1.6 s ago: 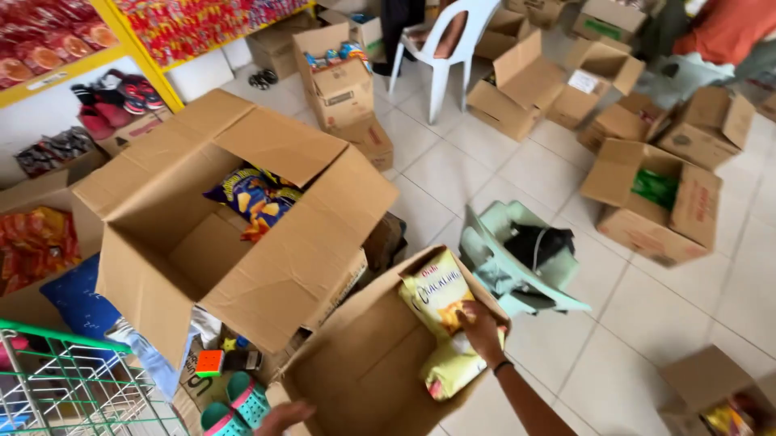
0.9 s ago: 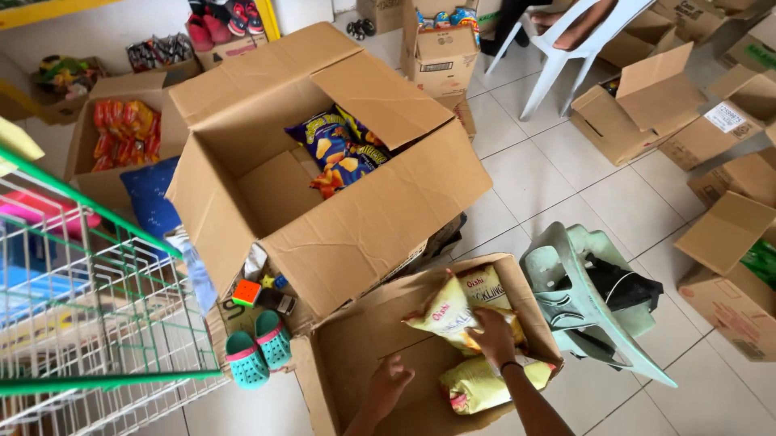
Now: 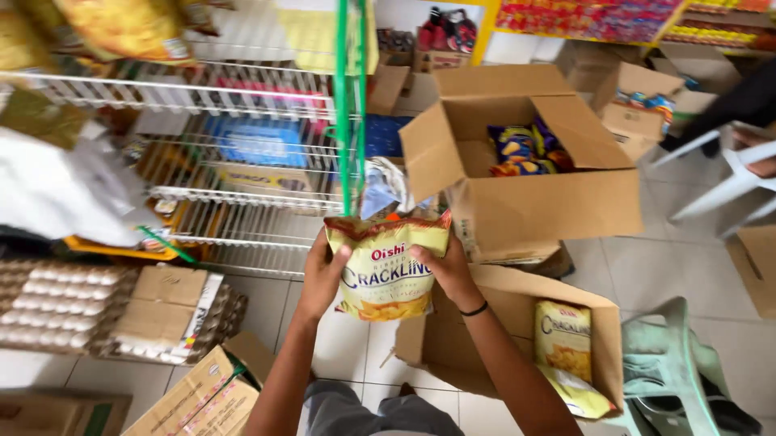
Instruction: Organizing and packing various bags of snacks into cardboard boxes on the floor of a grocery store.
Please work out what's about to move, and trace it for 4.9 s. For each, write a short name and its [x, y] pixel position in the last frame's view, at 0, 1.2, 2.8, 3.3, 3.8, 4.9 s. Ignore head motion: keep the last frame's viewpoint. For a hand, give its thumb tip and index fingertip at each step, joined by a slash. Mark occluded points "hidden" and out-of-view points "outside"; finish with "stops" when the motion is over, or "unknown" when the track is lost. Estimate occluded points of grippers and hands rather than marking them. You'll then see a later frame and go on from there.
yellow Oishi Cracklings bag: [386, 269] [182, 190] [89, 42] outside outside [70, 2]
left hand: [352, 251]/[345, 224] [135, 167]/[138, 164] [145, 158]/[170, 153] [105, 89]/[70, 76] [140, 58]/[21, 22] outside
right hand: [414, 247]/[413, 225] [273, 140]/[267, 148] outside outside outside [174, 89]/[202, 89]

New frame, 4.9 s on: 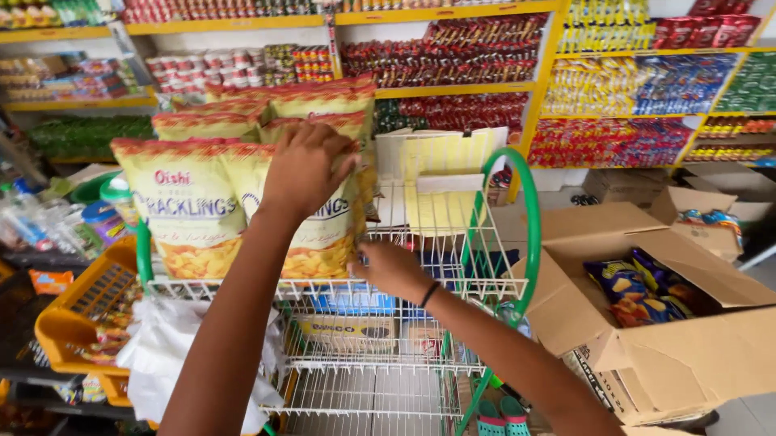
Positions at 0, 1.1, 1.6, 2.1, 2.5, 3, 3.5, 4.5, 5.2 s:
left hand: [349, 150]/[340, 130] [309, 162]/[304, 162] unknown
right hand: [348, 263]/[365, 259] [361, 282]/[371, 278] outside outside outside outside outside outside outside

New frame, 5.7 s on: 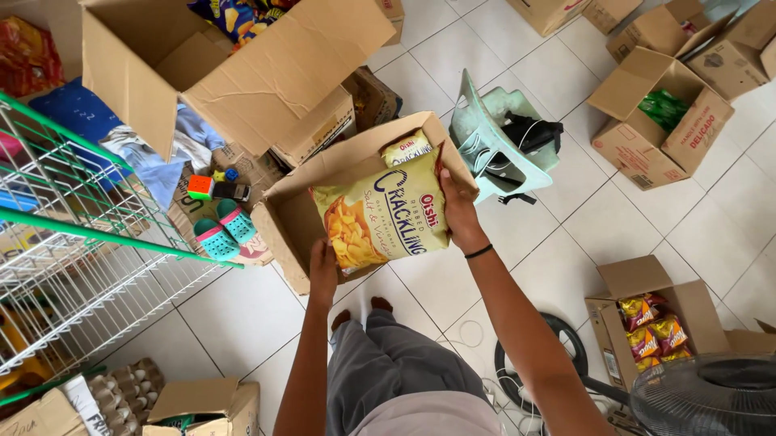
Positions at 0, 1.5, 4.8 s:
yellow Oishi Cracklings bag: [383, 216] [146, 297] outside
left hand: [324, 239]/[334, 242] outside outside
right hand: [444, 173]/[428, 179] outside unknown

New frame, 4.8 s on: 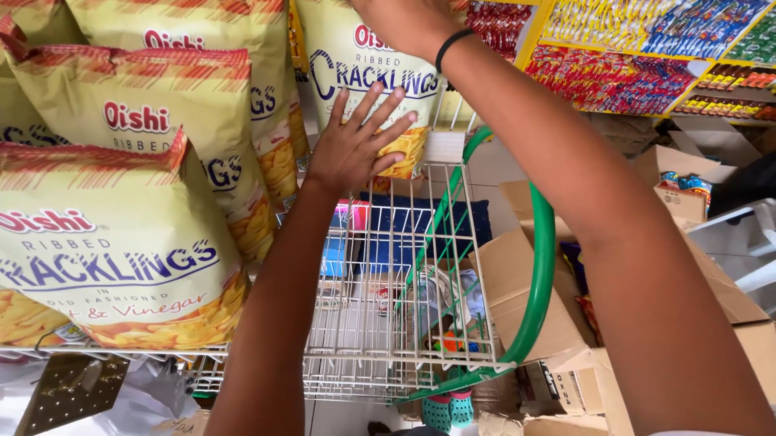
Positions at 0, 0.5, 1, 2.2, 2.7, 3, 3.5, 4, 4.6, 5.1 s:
yellow Oishi Cracklings bag: [370, 79] [368, 77] [384, 69] hidden hidden hidden hidden hidden hidden hidden
yellow Oishi Cracklings bag: outside outside outside outside [657, 381] [659, 380] [652, 429] outside outside outside
left hand: [403, 157]/[414, 113] [409, 155]/[421, 105] [384, 147]/[390, 114] outside outside outside outside outside outside outside

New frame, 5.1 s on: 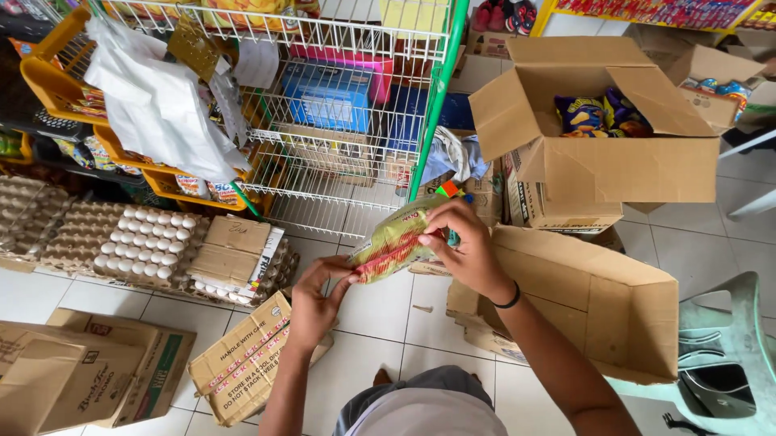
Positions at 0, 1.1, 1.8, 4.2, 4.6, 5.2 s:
yellow Oishi Cracklings bag: [398, 242] [365, 208] [326, 101] [322, 54] [286, 75] [305, 92]
left hand: [354, 276]/[348, 268] [297, 156]/[300, 151] [257, 27]/[246, 16] [293, 158]/[295, 145] [291, 154]/[294, 142] [280, 160]/[287, 147]
right hand: [421, 236]/[432, 231] [424, 142]/[414, 147] [283, 10]/[307, 2] unknown

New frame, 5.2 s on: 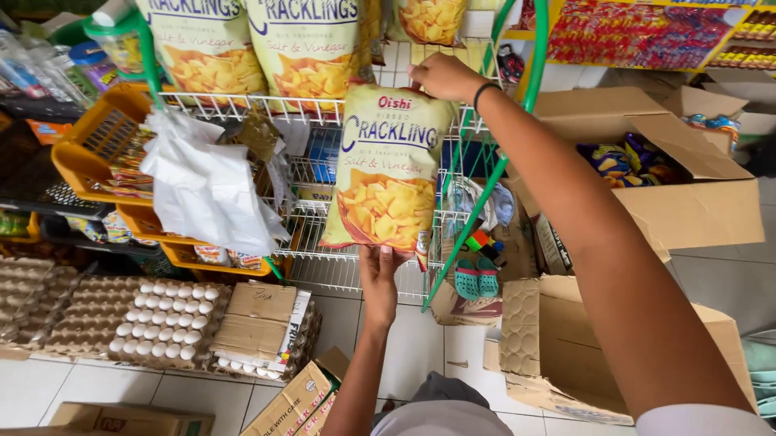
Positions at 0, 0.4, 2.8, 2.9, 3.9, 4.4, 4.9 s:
yellow Oishi Cracklings bag: [388, 170] [419, 139] [460, 15] [466, 16] hidden hidden hidden
shallow open cardboard box: [594, 345] [594, 345] [594, 345] [594, 345] [594, 345] [612, 309] [625, 423]
left hand: [384, 245]/[384, 229] [404, 236]/[400, 227] [473, 27]/outside [477, 23]/outside [421, 400]/[413, 393] unknown
right hand: [404, 69]/[414, 90] [436, 36]/[461, 60] unknown

